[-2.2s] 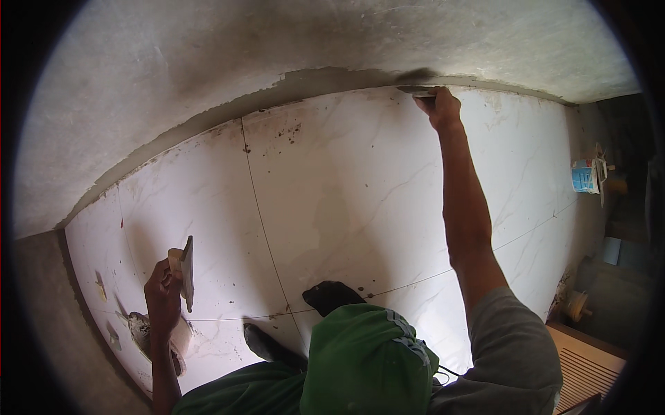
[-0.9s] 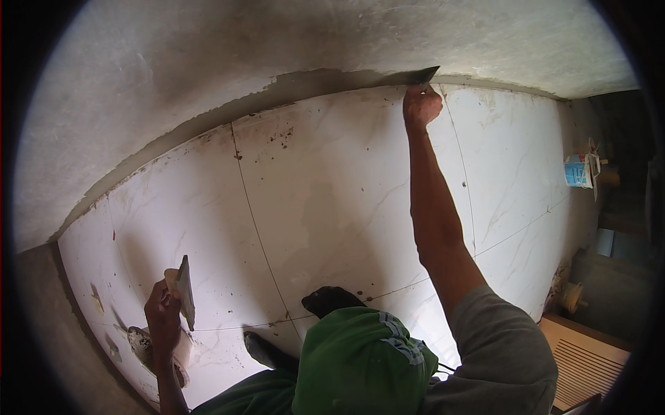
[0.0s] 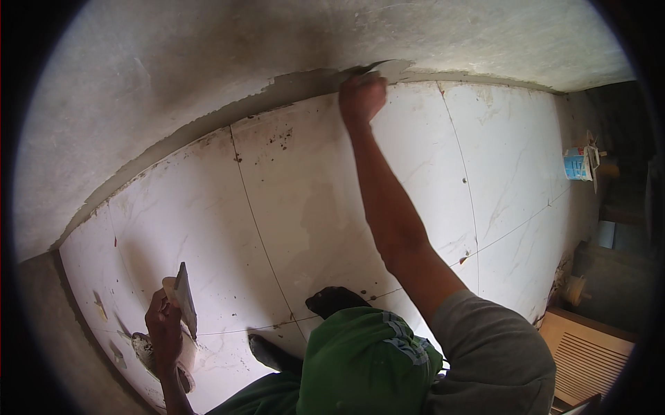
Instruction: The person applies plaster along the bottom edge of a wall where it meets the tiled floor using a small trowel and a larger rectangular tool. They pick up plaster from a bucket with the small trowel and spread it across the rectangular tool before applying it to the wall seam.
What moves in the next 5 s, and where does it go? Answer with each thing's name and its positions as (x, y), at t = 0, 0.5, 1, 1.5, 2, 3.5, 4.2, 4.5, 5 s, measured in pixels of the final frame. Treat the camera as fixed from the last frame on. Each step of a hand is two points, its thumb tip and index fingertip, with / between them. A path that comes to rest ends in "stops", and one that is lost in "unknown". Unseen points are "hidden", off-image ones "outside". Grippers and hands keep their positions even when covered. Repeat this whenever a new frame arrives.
small metal plaster scraper: (368, 70) (426, 76) (392, 70) (418, 80) (357, 84) (332, 88) (209, 275) (216, 268) (225, 267)
rectangular plastering trowel with wooden handle: (184, 299) (184, 300) (181, 302) (182, 307) (184, 304) (191, 301) (184, 286) (176, 285) (183, 259)
left hand: (176, 300)/(176, 290) (175, 303)/(177, 293) (171, 302)/(173, 293) (172, 307)/(174, 299) (174, 308)/(178, 300) (183, 300)/(185, 292) (172, 290)/(183, 277) (168, 288)/(177, 275) (170, 274)/(163, 253)
right hand: (363, 80)/(374, 76) (419, 86)/(419, 89) (370, 83)/(377, 82) (409, 90)/(412, 90) (359, 99)/(363, 92) (331, 105)/(336, 112) (245, 295)/(222, 286) (246, 280)/(223, 267) (246, 259)/(240, 259)

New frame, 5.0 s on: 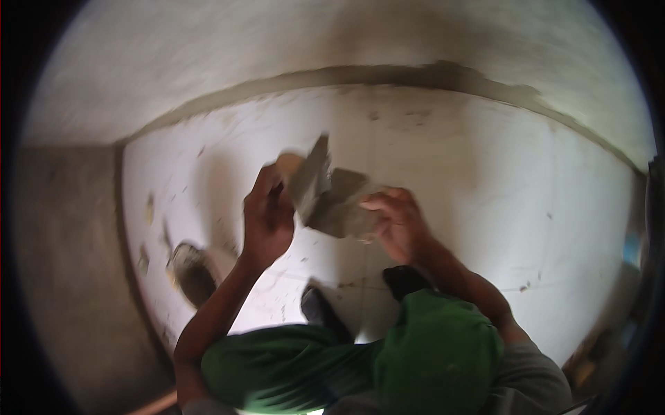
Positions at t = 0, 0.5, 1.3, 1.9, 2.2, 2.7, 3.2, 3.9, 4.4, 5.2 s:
small metal plaster scraper: (343, 204) (487, 128) (505, 109) (487, 101) (489, 88) (515, 120) (438, 103) (405, 84) (445, 88) (507, 93)
rectangular plastering trowel with wooden handle: (310, 178) (316, 213) (286, 224) (289, 223) (288, 224) (292, 223) (285, 231) (282, 242) (283, 236) (282, 231)
left hand: (287, 187)/(289, 165) (309, 212)/(311, 200) (279, 223)/(280, 213) (278, 221)/(282, 211) (279, 220)/(281, 211) (280, 221)/(283, 212) (273, 229)/(276, 220) (271, 240)/(273, 229) (273, 233)/(276, 224) (274, 228)/(276, 222)
right hand: (370, 203)/(360, 202) (491, 136)/(485, 132) (517, 105)/(513, 102) (506, 97)/(503, 95) (503, 99)/(507, 95) (520, 124)/(517, 120) (448, 102)/(448, 101) (421, 84)/(424, 85) (462, 93)/(461, 89) (499, 99)/(499, 106)

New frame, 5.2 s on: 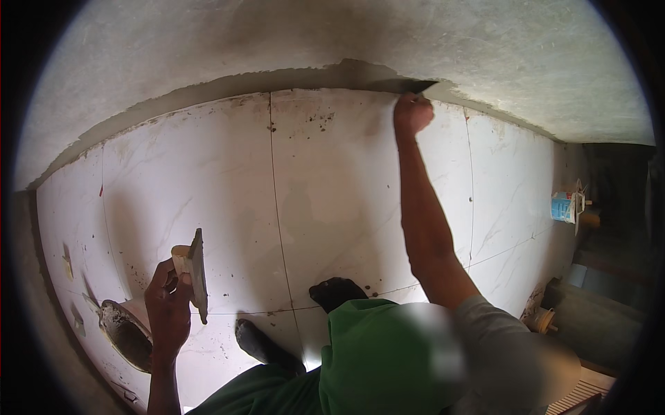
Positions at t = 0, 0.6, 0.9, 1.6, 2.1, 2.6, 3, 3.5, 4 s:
small metal plaster scraper: (421, 87) (329, 73) (255, 92) (179, 292) (223, 216) (247, 172) outside (445, 405) outside
rectangular plastering trowel with wooden handle: (196, 274) (189, 297) (183, 302) (149, 317) (122, 340) (106, 280) (113, 282) (95, 289) (202, 360)
round plaster bucket with wire handle: (128, 335) (128, 335) (128, 335) (128, 335) (147, 309) (157, 268) (189, 261) (184, 276) (327, 322)
left hand: (187, 274)/(188, 265) (180, 299)/(180, 290) (175, 303)/(175, 292) (147, 330)/(145, 313) (122, 355)/(121, 341) (102, 284)/(110, 268) (106, 294)/(117, 275) (100, 304)/(111, 294) (161, 348)/(181, 324)
right hand: (411, 94)/(411, 100) (309, 82)/(323, 84) (244, 108)/(252, 112) (207, 292)/(184, 293) (230, 211)/(239, 204) (274, 142)/(289, 158) outside (455, 411)/(445, 402) unknown

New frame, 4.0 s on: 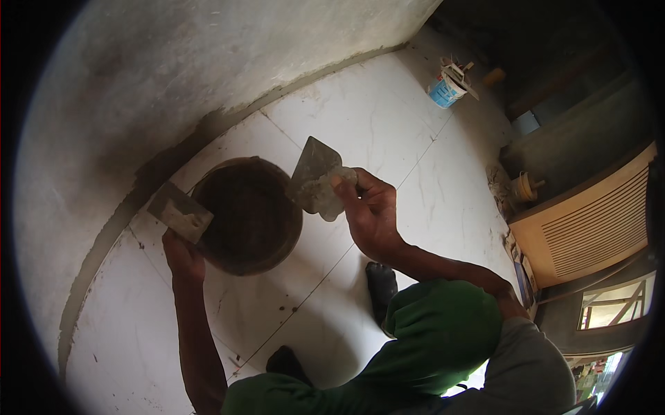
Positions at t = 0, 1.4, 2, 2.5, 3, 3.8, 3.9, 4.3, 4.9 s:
small metal plaster scraper: (320, 179) (360, 51) (355, 47) (320, 46) (271, 61) (294, 86) (300, 65) (322, 84) (316, 119)
rectangular plastering trowel with wooden handle: (181, 213) (288, 93) (292, 34) (232, 149) (242, 204) (261, 189) (264, 173) (271, 170) (326, 167)
round plaster bucket with wire handle: (245, 216) (270, 130) stops
left hand: (166, 198)/(175, 187) (284, 92)/(280, 85) (277, 34)/(277, 30) (245, 154)/(211, 147) (278, 209)/(238, 209) (286, 192)/(241, 195) (290, 181)/(250, 172) (280, 173)/(263, 181) (331, 170)/(326, 171)
right hand: (328, 146)/(317, 155) (369, 48)/(368, 48) (361, 46)/(360, 47) (326, 51)/(324, 49) (280, 59)/(275, 60) (295, 74)/(291, 75) (307, 61)/(303, 60) (322, 78)/(325, 82) (313, 109)/(324, 115)

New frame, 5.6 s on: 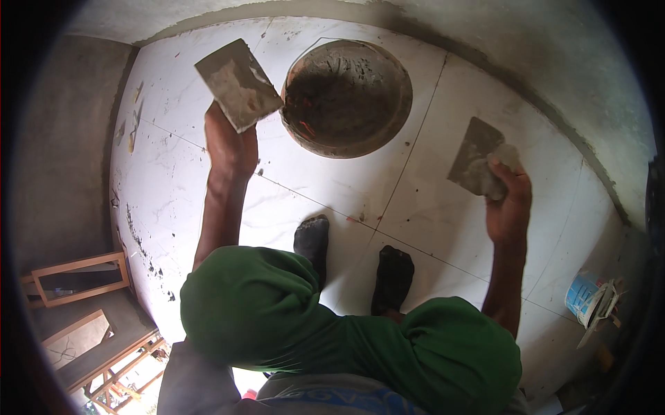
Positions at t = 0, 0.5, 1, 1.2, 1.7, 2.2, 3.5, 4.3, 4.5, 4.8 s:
small metal plaster scraper: (482, 160) (413, 96) hidden hidden hidden hidden (301, 82) (325, 104) (341, 123) (340, 112)
rectangular plastering trowel with wooden handle: (239, 85) (298, 56) (401, 55) (397, 55) (406, 71) (359, 55) (314, 107) (320, 117) (299, 109) (290, 108)
round plaster bucket with wire handle: (346, 99) (359, 99) (392, 111) (389, 108) (400, 116) (387, 109) (347, 100) stops
left hand: (245, 97)/(253, 85) (293, 57)/(311, 49) (371, 43)/(369, 50) (374, 41)/(372, 49) (380, 51)/(377, 57) (338, 41)/(343, 36) (290, 107)/(315, 100) (294, 117)/(320, 102) (286, 113)/(309, 100) (282, 111)/(303, 99)
right hand: (498, 157)/(492, 149) (430, 106)/(422, 96) (406, 99)/(400, 92) (406, 110)/(404, 95) (403, 126)/(403, 103) (382, 126)/(387, 123) (337, 96)/(310, 76) (367, 133)/(335, 108) (377, 154)/(352, 135) (383, 136)/(356, 112)

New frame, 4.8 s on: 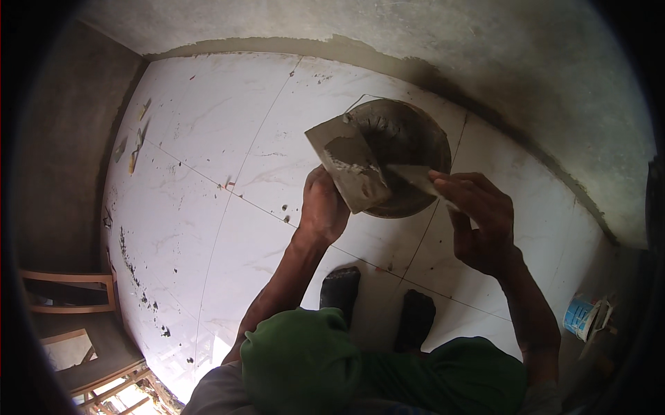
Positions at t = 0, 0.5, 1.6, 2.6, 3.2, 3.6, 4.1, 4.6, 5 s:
small metal plaster scraper: (419, 179) (401, 209) (502, 166) (469, 118) (447, 101) (471, 113) (453, 107) (483, 104) (481, 124)
rectangular plastering trowel with wooden handle: (348, 163) (359, 172) (315, 154) (216, 182) (225, 175) (218, 167) (197, 186) (182, 235) (174, 260)
left hand: (342, 165)/(360, 155) (357, 173)/(373, 165) (304, 155)/(319, 148) (215, 182)/(219, 166) (224, 178)/(227, 160) (219, 171)/(222, 151) (197, 191)/(199, 166) (185, 244)/(183, 214) (180, 267)/(174, 236)
right hand: (451, 203)/(439, 183) (441, 218)/(423, 206) (513, 173)/(508, 164) (480, 118)/(485, 107) (457, 100)/(460, 95) (478, 110)/(479, 101) (459, 110)/(464, 101) (492, 104)/(491, 99) (490, 124)/(495, 112)

